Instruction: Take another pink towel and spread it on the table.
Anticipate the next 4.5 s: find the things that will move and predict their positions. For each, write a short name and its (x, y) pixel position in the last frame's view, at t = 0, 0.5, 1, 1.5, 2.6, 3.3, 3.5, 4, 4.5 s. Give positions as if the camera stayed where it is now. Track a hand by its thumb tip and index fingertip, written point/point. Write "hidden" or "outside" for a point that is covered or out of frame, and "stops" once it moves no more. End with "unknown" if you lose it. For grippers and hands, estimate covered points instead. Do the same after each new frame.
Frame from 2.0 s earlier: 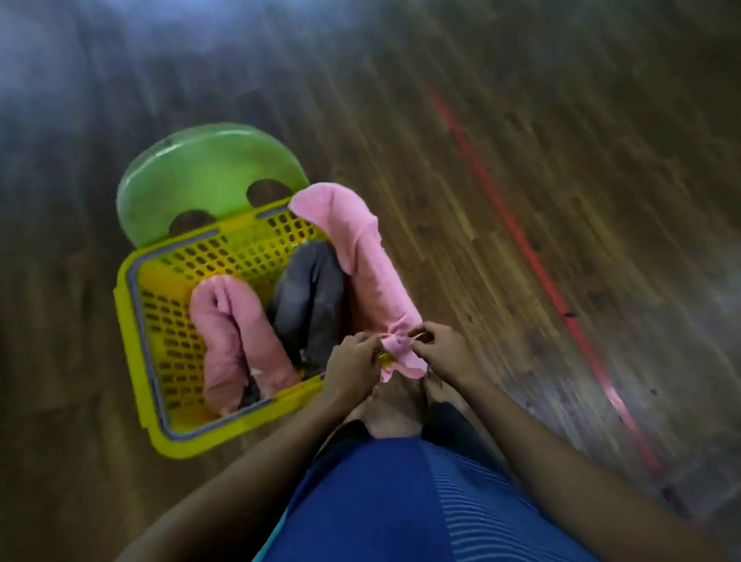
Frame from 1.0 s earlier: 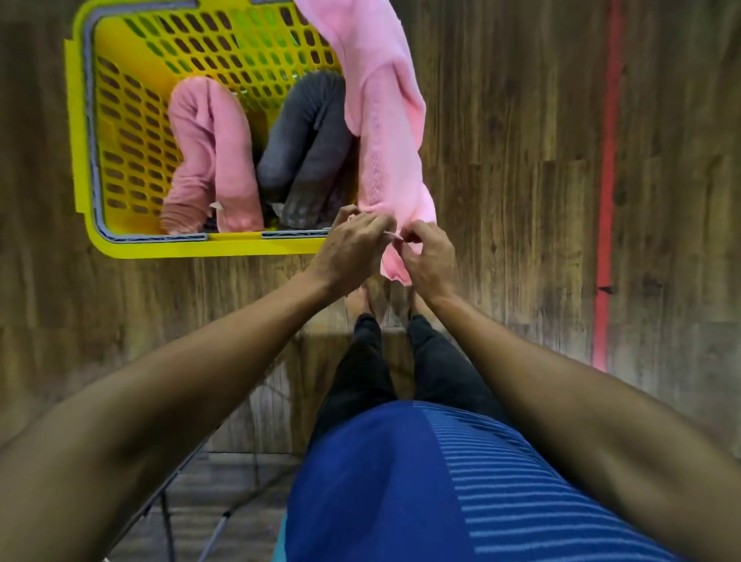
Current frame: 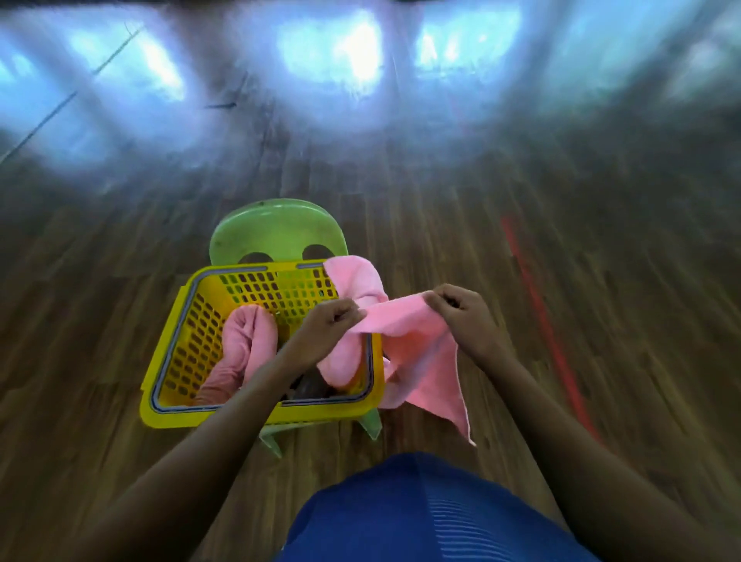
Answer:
pink towel: (405, 342) (400, 345) (415, 327) (421, 328) (412, 318) (428, 285) (431, 284) (451, 274) (456, 272)
left hand: (366, 311)/(347, 328) (411, 270)/(397, 279) (361, 257)/(345, 272) (374, 269)/(339, 267) (416, 223)/(396, 244) (445, 186)/(426, 210) (452, 185)/(438, 208) (456, 180)/(445, 198) (467, 183)/(459, 205)
right hand: (427, 297)/(424, 308) (408, 285)/(414, 300) (433, 294)/(437, 302) (449, 259)/(456, 278) (421, 196)/(418, 204) (452, 172)/(442, 197) (451, 192)/(450, 203) (492, 154)/(484, 168) (500, 167)/(499, 170)

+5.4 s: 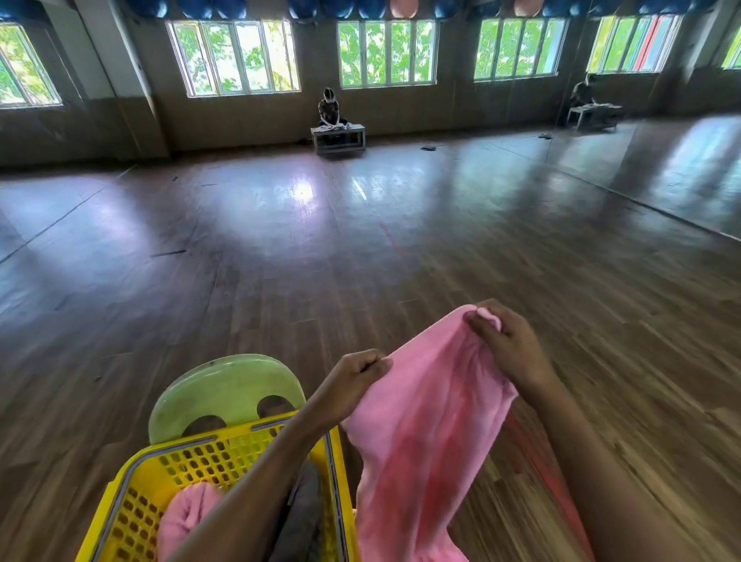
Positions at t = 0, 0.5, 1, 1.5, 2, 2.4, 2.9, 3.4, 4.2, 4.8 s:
pink towel: (426, 435) (419, 451) (438, 445) (515, 463) outside outside hidden hidden hidden hidden
left hand: (393, 359)/(381, 380) (416, 339)/(422, 351) (419, 333)/(411, 352) (579, 332)/(570, 349) outside unknown
right hand: (467, 314)/(470, 327) (419, 349)/(425, 360) (465, 336)/(456, 334) (605, 339)/(590, 343) outside unknown

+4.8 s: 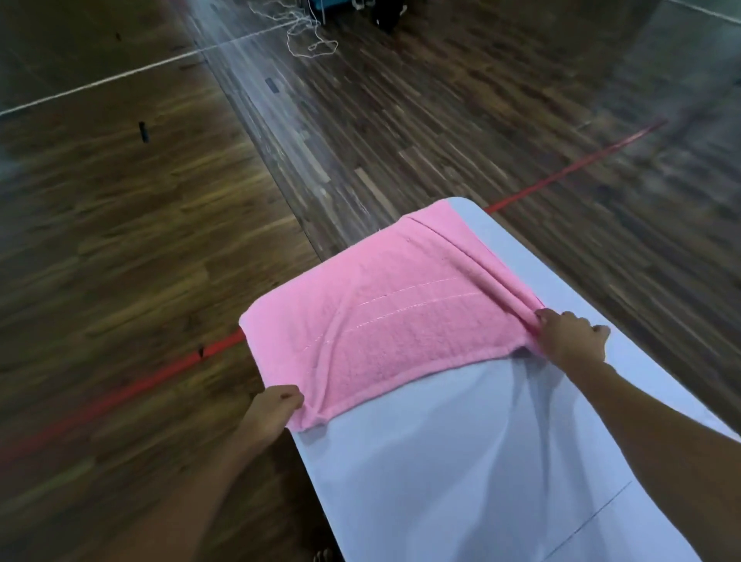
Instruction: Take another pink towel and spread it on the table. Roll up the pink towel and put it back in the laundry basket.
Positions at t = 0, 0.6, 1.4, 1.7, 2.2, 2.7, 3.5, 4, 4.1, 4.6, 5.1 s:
pink towel: (388, 313) (396, 303) (410, 316) (462, 379) (552, 510) outside outside outside outside outside outside
left hand: (303, 393)/(299, 405) (342, 380)/(309, 364) (402, 462)/(328, 418) outside outside outside outside outside outside outside outside
right hand: (551, 328)/(541, 322) (499, 313)/(500, 275) (506, 370)/(521, 334) (647, 523)/(652, 463) outside outside outside outside outside outside outside

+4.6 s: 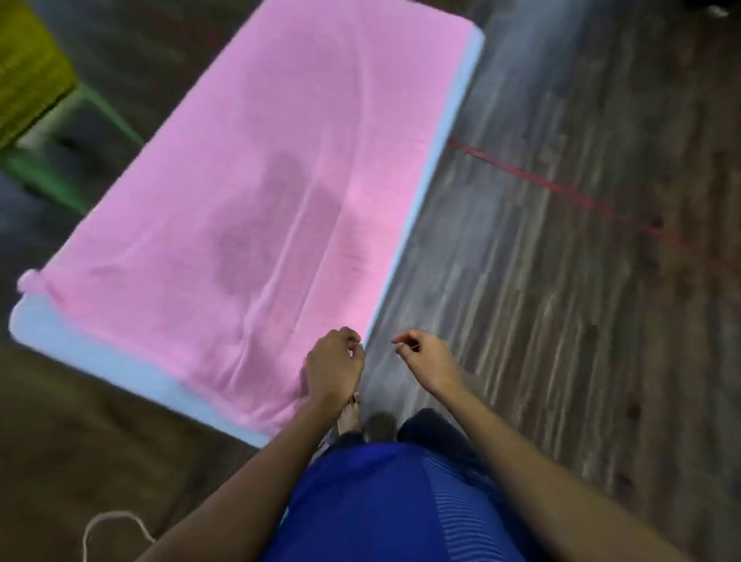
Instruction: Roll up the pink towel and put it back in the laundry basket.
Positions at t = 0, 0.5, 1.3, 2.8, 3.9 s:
pink towel: (289, 197) (318, 164) (331, 157) (324, 164) (314, 176)
left hand: (352, 347)/(358, 345) (372, 381)/(357, 356) (412, 302)/(402, 287) (460, 201)/(445, 187) (490, 132)/(486, 132)
right hand: (400, 347)/(391, 342) (400, 283)/(378, 278) (415, 264)/(403, 268) (465, 165)/(458, 168) (495, 114)/(483, 115)

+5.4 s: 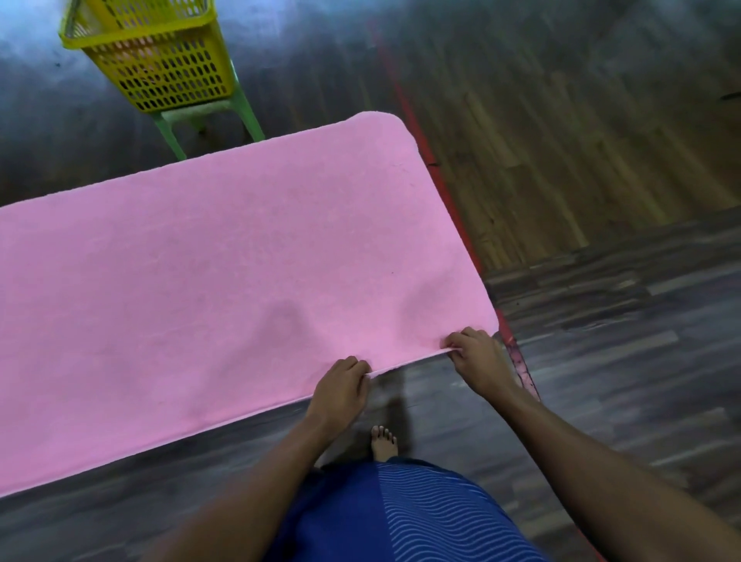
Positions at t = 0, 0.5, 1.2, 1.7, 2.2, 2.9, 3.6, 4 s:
pink towel: (220, 295) (221, 299) (241, 276) (241, 276) (241, 276) (241, 276) (269, 310) (271, 313)
left hand: (364, 376)/(366, 379) (370, 388)/(373, 377) (108, 453)/(124, 439) outside outside outside outside outside
right hand: (453, 353)/(445, 347) (452, 373)/(445, 354) (198, 397)/(188, 403) outside outside outside outside outside

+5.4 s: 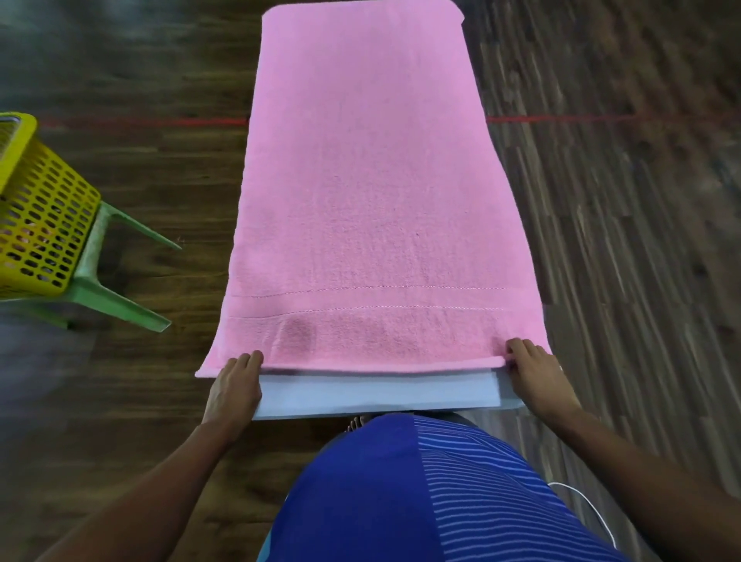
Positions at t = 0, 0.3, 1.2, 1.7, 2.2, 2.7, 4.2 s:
left hand: (244, 384)/(256, 367) (239, 383)/(249, 375) (254, 377)/(256, 371) (252, 364)/(254, 358) (259, 372)/(259, 373) (256, 386)/(261, 362) (259, 361)/(263, 339)
right hand: (517, 369)/(511, 357) (521, 368)/(511, 364) (505, 366)/(501, 357) (508, 353)/(506, 350) (504, 358)/(501, 354) (500, 366)/(498, 350) (497, 350)/(488, 330)

